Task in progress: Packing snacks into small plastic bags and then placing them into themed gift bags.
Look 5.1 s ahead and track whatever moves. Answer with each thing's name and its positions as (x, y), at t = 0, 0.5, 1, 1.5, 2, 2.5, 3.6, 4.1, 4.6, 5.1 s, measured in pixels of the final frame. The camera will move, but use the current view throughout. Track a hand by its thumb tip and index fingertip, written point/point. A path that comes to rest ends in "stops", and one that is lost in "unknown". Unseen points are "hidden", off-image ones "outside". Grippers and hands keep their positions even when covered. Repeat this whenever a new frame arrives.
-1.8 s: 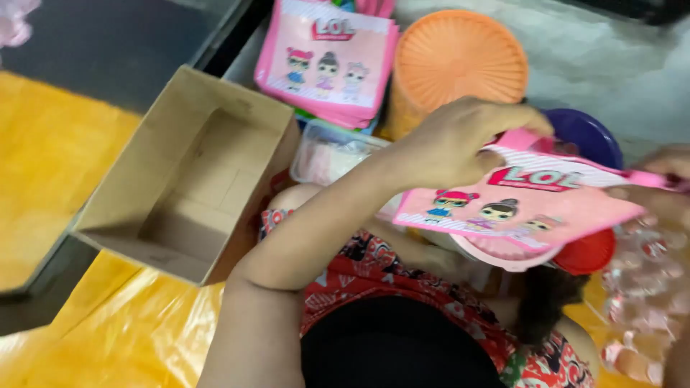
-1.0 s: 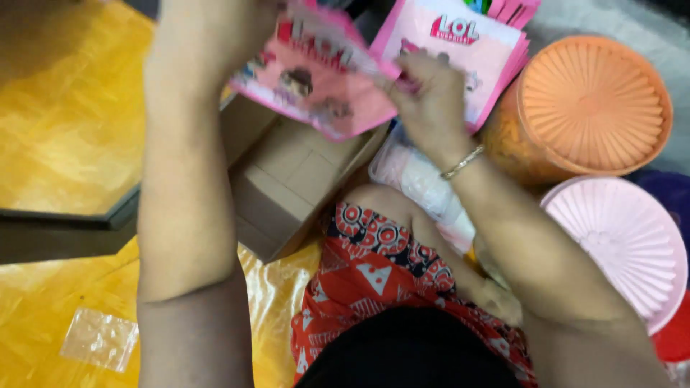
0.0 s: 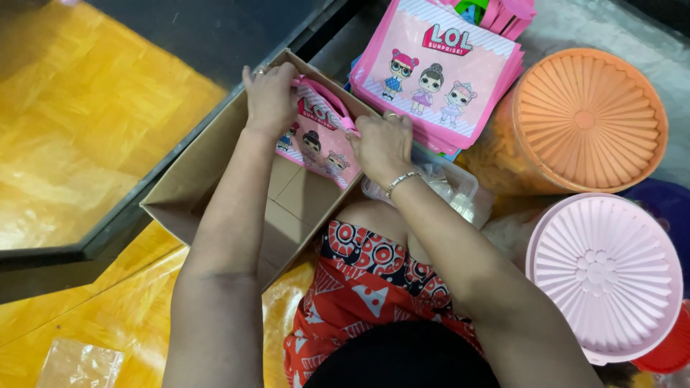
pink LOL Surprise gift bag: (317, 131) (328, 126) (320, 115) (313, 111) (339, 115) (309, 106) (319, 120) stops
dark feather duster: outside outside outside outside outside outside outside outside outside (553, 363)
left hand: (290, 84)/(297, 89) (310, 79)/(314, 79) (300, 128)/(282, 111) (337, 176)/(327, 171) (367, 134)/(350, 118) (368, 135)/(358, 135) (477, 192)/(471, 151) (544, 274)/(520, 260) (532, 267)/(512, 256) (515, 271)/(505, 255)
right hand: (346, 135)/(362, 141) (358, 142)/(370, 149) (347, 138)/(367, 113) (394, 177)/(400, 149) (549, 347)/(551, 322) outside/(583, 387) outside outside outside outside

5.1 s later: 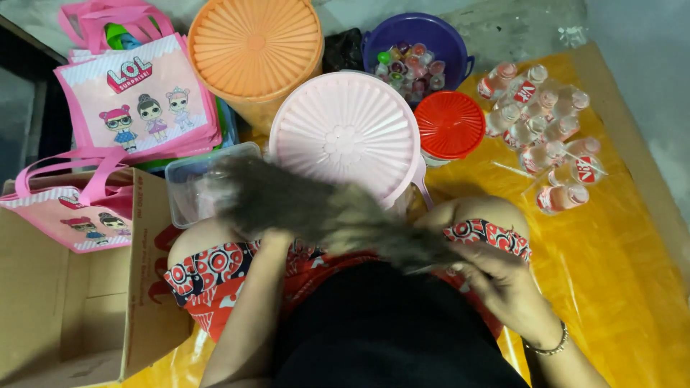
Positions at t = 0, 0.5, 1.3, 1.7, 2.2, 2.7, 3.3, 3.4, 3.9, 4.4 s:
dark feather duster: (350, 221) (552, 208) (479, 178) stops
small round red lid: (448, 124) (448, 124) (448, 124) (448, 124) (449, 120) (448, 122) (448, 113) (447, 113) (431, 109) (455, 119)
left hand: (302, 180)/(293, 175) (302, 174)/(292, 176) (296, 172)/(289, 170) (296, 170)/(290, 165) stops
right hand: (462, 267)/(451, 243) (593, 268)/(600, 279) (526, 187)/(524, 192) (485, 132)/(473, 135) (479, 120)/(482, 121) (482, 113)/(484, 111) (459, 130)/(464, 116) (455, 131)/(460, 118) (435, 108)/(449, 98) (494, 109)/(495, 99)

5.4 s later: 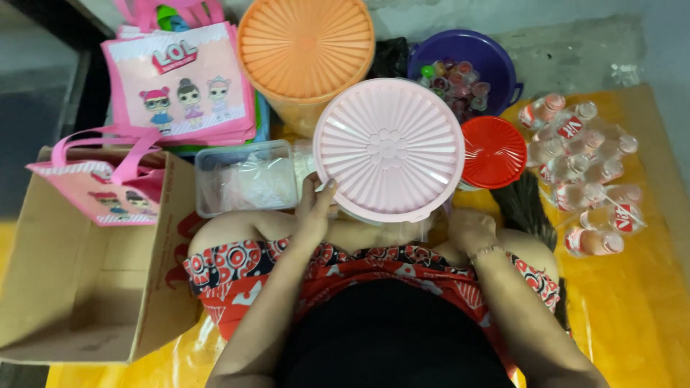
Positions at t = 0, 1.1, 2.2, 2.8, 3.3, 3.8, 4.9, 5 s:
lilac plastic rice paddle: (447, 207) (520, 203) (348, 158) (350, 157) (350, 157) (351, 158) (380, 156) (376, 148)
small clear plastic bag: hidden hidden hidden hidden hidden (318, 176) (298, 175) (297, 179)
left hand: (333, 180)/(323, 171) (275, 167)/(278, 161) (238, 184)/(228, 180) (260, 175)/(257, 166) (325, 180)/(322, 163) (326, 191)/(329, 179) (270, 141)/(280, 136) (265, 144)/(274, 139)
right hand: (454, 224)/(455, 224) (545, 251)/(535, 257) (370, 175)/(376, 161) (373, 175)/(381, 163) (372, 174)/(380, 162) (374, 174)/(383, 164) (342, 188)/(344, 168) (333, 187)/(341, 181)

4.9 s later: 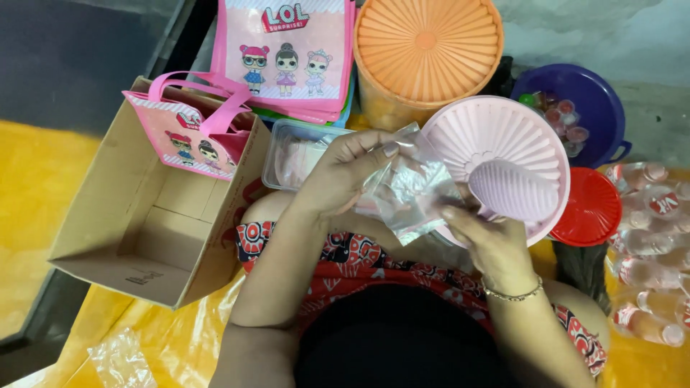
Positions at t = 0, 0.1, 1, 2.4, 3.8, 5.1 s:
lilac plastic rice paddle: (509, 196) (508, 187) (457, 174) (452, 177) (518, 188) (434, 181)
small clear plastic bag: (410, 189) (407, 192) (377, 191) hidden hidden hidden
clear plastic zip bag: hidden hidden hidden (321, 168) (407, 176) (417, 219)
left hand: (402, 150)/(413, 148) (392, 151)/(402, 147) (383, 169)/(392, 172) (333, 168)/(317, 145) (372, 160)/(372, 149) (389, 214)/(383, 206)
right hand: (446, 212)/(453, 193) (436, 208)/(447, 205) (469, 194)/(474, 181) (465, 193)/(468, 190) (455, 200)/(465, 220) (431, 192)/(445, 203)

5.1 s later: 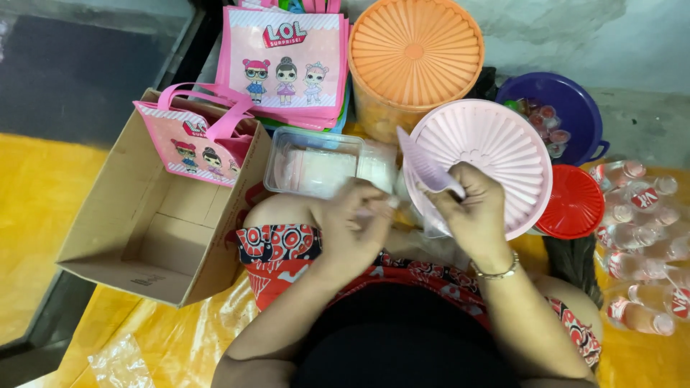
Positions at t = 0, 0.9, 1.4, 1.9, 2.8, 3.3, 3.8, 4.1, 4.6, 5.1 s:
lilac plastic rice paddle: (429, 170) (415, 181) (415, 194) (407, 204) (419, 192) (419, 204) (430, 208) (419, 213) (414, 220) (459, 200)
clear plastic zip bag: (415, 205) (396, 195) (398, 217) (408, 229) (411, 212) (416, 225) (424, 221) (439, 210) (442, 250) (432, 208)
left hand: (388, 200)/(383, 192) (398, 211)/(399, 207) (414, 229)/(409, 222) (407, 221)/(407, 220) (404, 226)/(406, 186) (442, 270)/(419, 197) (444, 268)/(429, 241) (439, 265)/(465, 254) (426, 260)/(431, 239) (398, 204)/(408, 189)
right hand: (427, 181)/(440, 191) (412, 207)/(409, 211) (418, 211)/(420, 232) (419, 222)/(417, 230) (433, 218)/(424, 208) (428, 231)/(418, 222) (455, 227)/(473, 211) (454, 235)/(472, 216) (443, 241)/(462, 218) (466, 226)/(472, 194)

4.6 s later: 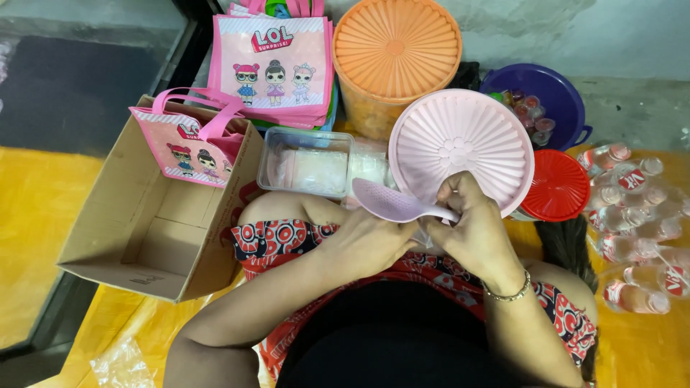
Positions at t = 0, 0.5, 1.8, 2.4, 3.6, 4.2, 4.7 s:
lilac plastic rice paddle: (397, 204) (436, 180) (472, 156) (488, 164) (481, 178) (547, 171) (449, 219)
clear plastic zip bag: (425, 232) (412, 189) (432, 204) (432, 208) (424, 178) (430, 230) (436, 277)
left hand: (410, 242)/(414, 222) (378, 186)/(389, 173) (405, 222)/(417, 177) (387, 194)/(401, 176) (366, 177)/(387, 156) (395, 222)/(387, 222) (446, 293)/(418, 256)
right hand: (426, 223)/(442, 199) (443, 203)/(450, 174) (447, 190)/(457, 189) (472, 180)/(466, 192) (456, 202)/(459, 218) (501, 201)/(500, 192) (442, 254)/(438, 217)

